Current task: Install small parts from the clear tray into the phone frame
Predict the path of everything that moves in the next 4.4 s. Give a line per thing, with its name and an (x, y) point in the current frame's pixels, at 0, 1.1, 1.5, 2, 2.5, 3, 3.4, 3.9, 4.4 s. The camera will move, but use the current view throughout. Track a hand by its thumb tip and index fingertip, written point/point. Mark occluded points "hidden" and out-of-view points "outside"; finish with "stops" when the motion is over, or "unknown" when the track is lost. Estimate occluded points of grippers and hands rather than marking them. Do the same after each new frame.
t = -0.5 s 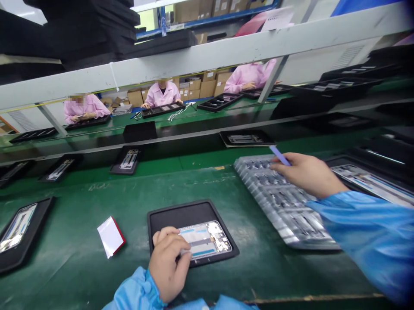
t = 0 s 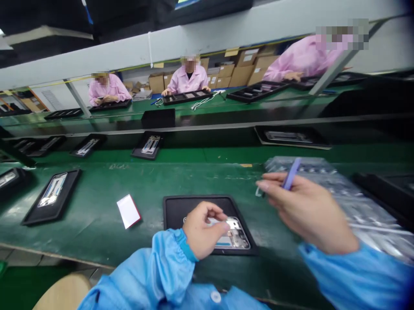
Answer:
purple plastic pry tool: hidden (219, 259) (218, 234) (221, 235) (222, 232) (225, 233) (225, 229) (226, 230) (224, 225)
left hand: (232, 226)/(223, 214) (213, 249)/(210, 224) (207, 238)/(201, 216) (208, 241)/(204, 220) stops

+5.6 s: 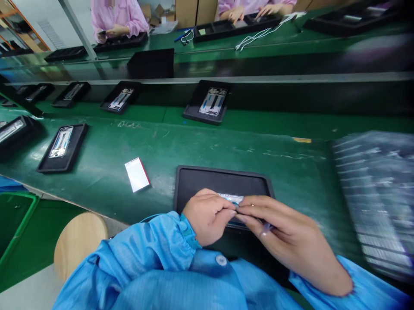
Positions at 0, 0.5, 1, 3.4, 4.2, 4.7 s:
purple plastic pry tool: (265, 229) (258, 223) (243, 217) (289, 202) (274, 206) (275, 206)
small dark phone part: (235, 208) (243, 203) (236, 200) hidden hidden hidden
left hand: (235, 209)/(237, 212) (225, 206)/(226, 201) (221, 208)/(222, 201) unknown
right hand: (244, 215)/(235, 210) (253, 205)/(242, 201) (244, 200)/(238, 198) (253, 196)/(250, 199) (247, 199)/(243, 202) (246, 199)/(245, 202)

